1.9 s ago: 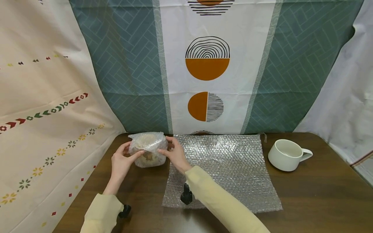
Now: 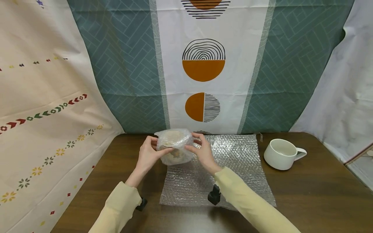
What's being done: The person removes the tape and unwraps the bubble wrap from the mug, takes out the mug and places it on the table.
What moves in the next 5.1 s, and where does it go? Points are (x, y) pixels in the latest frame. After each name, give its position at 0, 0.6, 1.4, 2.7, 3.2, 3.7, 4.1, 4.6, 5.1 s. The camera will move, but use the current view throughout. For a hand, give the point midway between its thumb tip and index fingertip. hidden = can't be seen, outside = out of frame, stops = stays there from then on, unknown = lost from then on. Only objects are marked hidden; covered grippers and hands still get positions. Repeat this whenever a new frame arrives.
bubble-wrapped mug: (175, 147) (184, 149) (197, 151) (212, 163) stops
left hand: (163, 145) (173, 148) (186, 151) (201, 164) (201, 166) (203, 164) (202, 165) (201, 162) (202, 161)
right hand: (186, 140) (196, 143) (210, 147) (225, 160) (225, 162) (226, 161) (226, 162) (228, 161) (228, 159)

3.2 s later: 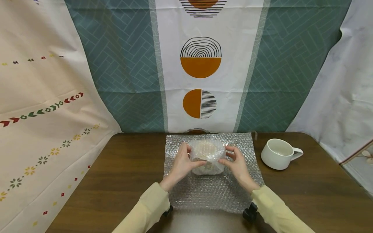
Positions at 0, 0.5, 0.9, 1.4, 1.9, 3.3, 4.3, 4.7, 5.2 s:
left hand: (197, 158) (198, 156) (198, 157) (197, 154) (197, 153) (197, 149) (195, 148) stops
right hand: (220, 155) (221, 154) (221, 155) (222, 154) (222, 152) (222, 152) (222, 160) stops

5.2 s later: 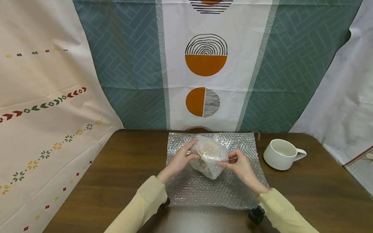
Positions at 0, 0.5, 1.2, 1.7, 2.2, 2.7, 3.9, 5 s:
left hand: (197, 147) (197, 146) (196, 147) (196, 147) (196, 147) (195, 147) (197, 159) (202, 164)
right hand: (223, 161) (227, 155) (221, 141) (215, 143) (212, 147) stops

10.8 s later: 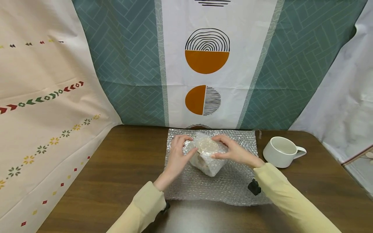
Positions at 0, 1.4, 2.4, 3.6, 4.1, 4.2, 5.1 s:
left hand: (193, 145) (200, 152) stops

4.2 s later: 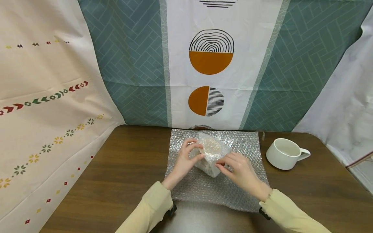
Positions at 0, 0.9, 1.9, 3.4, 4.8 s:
right hand: (215, 165) (209, 164) (208, 173) (207, 167) (203, 165)

